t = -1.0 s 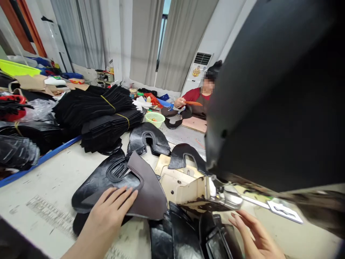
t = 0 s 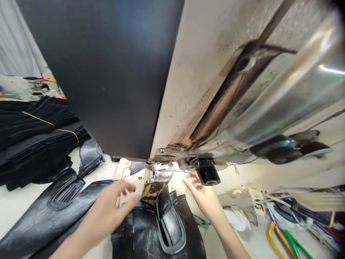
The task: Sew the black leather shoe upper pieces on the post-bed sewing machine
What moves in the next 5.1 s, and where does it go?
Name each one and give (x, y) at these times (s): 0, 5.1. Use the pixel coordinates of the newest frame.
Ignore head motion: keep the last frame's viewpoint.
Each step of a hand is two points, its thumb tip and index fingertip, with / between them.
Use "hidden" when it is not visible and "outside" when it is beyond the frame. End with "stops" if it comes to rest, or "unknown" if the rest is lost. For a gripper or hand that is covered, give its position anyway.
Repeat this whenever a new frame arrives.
black leather shoe upper: (159, 237) (147, 194)
left hand: (139, 191)/(138, 186) (155, 189)/(141, 210)
right hand: (186, 184)/(186, 182) (191, 203)/(186, 198)

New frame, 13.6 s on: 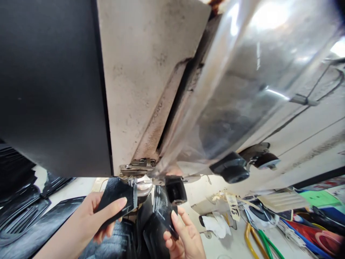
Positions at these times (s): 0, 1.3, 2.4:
black leather shoe upper: hidden outside (135, 243)
right hand: (171, 210)/(171, 209) (159, 170)/(161, 167) (177, 217)/(181, 204)

